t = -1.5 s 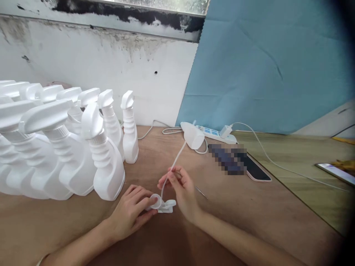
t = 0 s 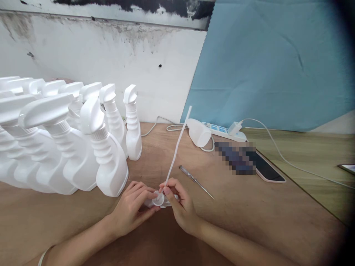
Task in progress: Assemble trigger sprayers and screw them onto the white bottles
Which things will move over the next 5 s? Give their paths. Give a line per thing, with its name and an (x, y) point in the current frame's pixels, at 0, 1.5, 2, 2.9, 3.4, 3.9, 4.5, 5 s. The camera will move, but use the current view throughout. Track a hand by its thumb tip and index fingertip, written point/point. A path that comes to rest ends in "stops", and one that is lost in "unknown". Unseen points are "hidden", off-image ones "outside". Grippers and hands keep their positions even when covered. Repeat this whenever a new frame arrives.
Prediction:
white trigger sprayer head: (161, 200) (159, 202) (160, 203) (161, 205) (163, 210) (164, 213) (148, 199) (138, 187)
thin white dip tube: (177, 148) (129, 176) (143, 167) (140, 166) (153, 154) (154, 161) hidden hidden
white plastic bottle: (199, 132) (199, 132) (199, 132) (201, 128) hidden hidden (206, 158) (195, 171)
left hand: (156, 205)/(157, 199) (157, 206)/(157, 203) (157, 205)/(157, 203) (154, 211)/(160, 202) (154, 212)/(163, 197) (155, 216)/(164, 202) (153, 205)/(152, 190) (147, 185)/(147, 180)
right hand: (166, 189)/(161, 188) (161, 198)/(159, 201) (160, 198)/(161, 201) (204, 136)/(217, 129) unknown

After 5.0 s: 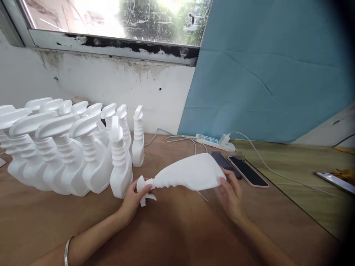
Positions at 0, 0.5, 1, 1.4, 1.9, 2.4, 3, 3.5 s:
white trigger sprayer head: (144, 188) (146, 189) (147, 189) (146, 188) (146, 188) (146, 188) (146, 188) (153, 197)
white plastic bottle: (190, 173) (193, 178) (195, 186) (192, 178) (190, 179) (193, 178) (191, 179) (199, 190)
left hand: (152, 185)/(151, 183) (154, 185)/(152, 183) (155, 187)/(154, 185) (153, 187)/(153, 185) (154, 186)/(153, 184) (154, 186)/(153, 184) (154, 186)/(153, 184) (161, 205)/(161, 196)
right hand: (221, 178)/(219, 170) (211, 185)/(214, 176) (215, 181)/(224, 189) (216, 183)/(216, 177) (213, 184)/(217, 184) (211, 185)/(216, 181) (213, 183)/(216, 182) (218, 179)/(218, 177)

